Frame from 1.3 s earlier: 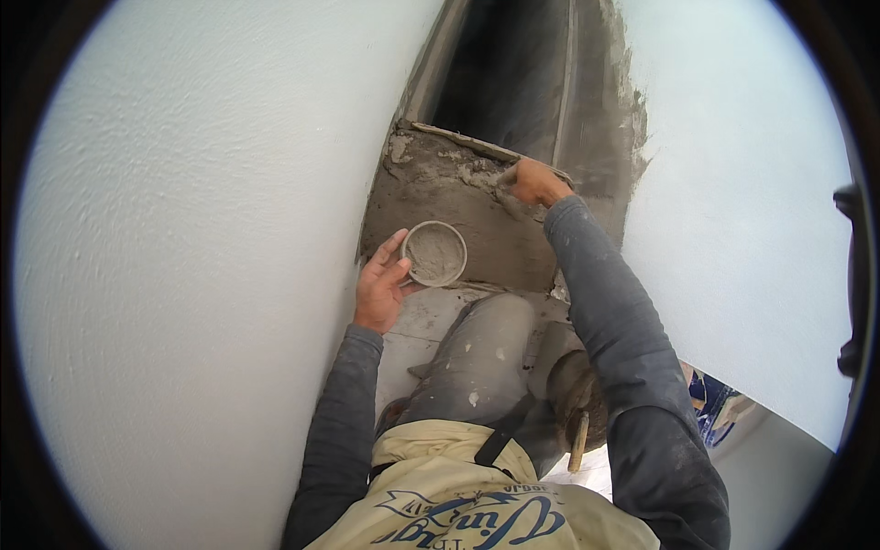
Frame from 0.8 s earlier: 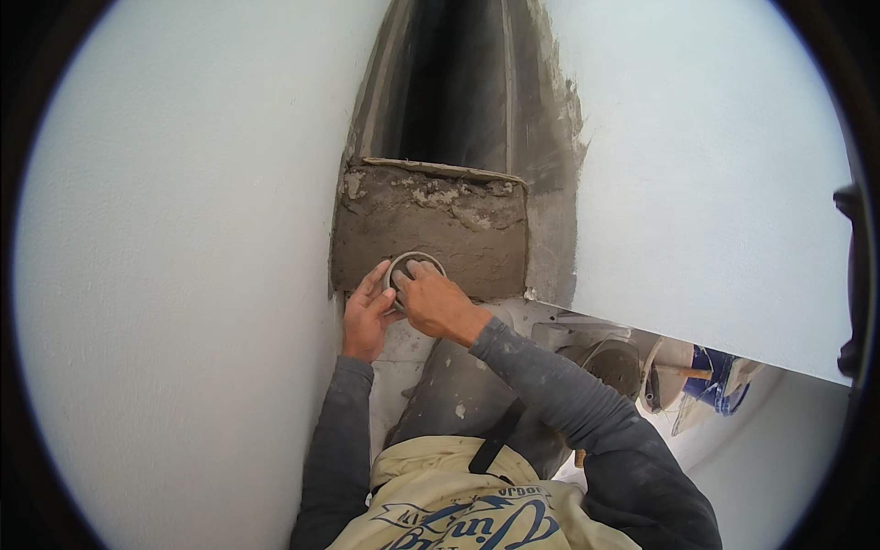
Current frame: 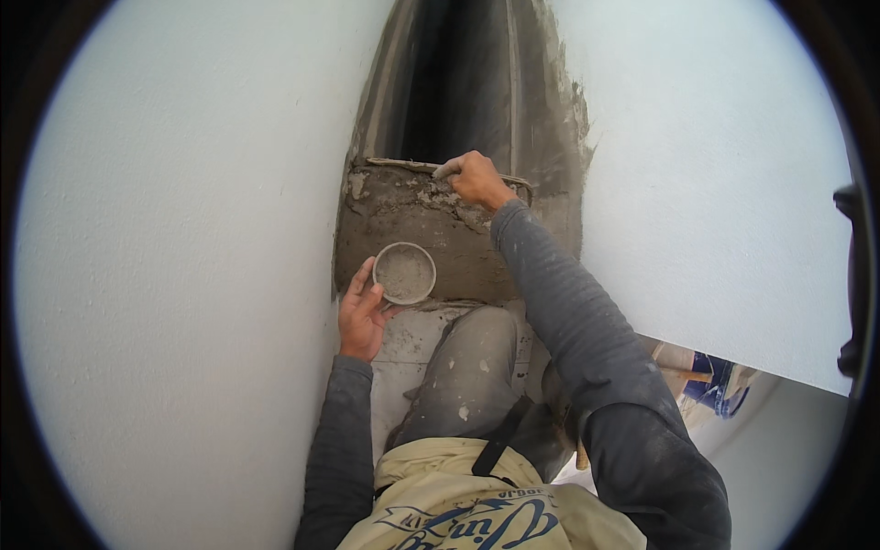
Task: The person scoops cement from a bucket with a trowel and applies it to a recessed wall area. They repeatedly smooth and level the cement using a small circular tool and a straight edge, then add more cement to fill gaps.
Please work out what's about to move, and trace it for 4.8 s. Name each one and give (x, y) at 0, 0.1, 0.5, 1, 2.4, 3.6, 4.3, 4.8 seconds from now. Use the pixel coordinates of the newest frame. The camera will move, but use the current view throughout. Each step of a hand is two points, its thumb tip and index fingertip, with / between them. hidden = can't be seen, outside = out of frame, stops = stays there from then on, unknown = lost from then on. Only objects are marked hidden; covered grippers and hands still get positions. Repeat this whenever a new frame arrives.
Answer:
small round cup of cement powder: (404, 272) (403, 275) (404, 277) (407, 275) (403, 266) (579, 423) (564, 411) (585, 433)
trowel with wooden handle: (582, 440) (582, 440) (582, 440) (582, 440) (582, 440) (582, 440) (600, 424) (637, 495)
left hand: (376, 285)/(374, 259) (376, 287)/(372, 260) (376, 290)/(373, 263) (381, 288)/(377, 261) (377, 282)/(372, 254) (576, 398)/(577, 372) (573, 405)/(565, 391) (607, 484)/(609, 473)
right hand: (455, 180)/(444, 173) (482, 178)/(468, 171) (477, 175)/(463, 167) (501, 193)/(494, 186) (495, 189)/(485, 179) (598, 450)/(606, 423) (565, 426)/(565, 424) (582, 497)/(566, 496)

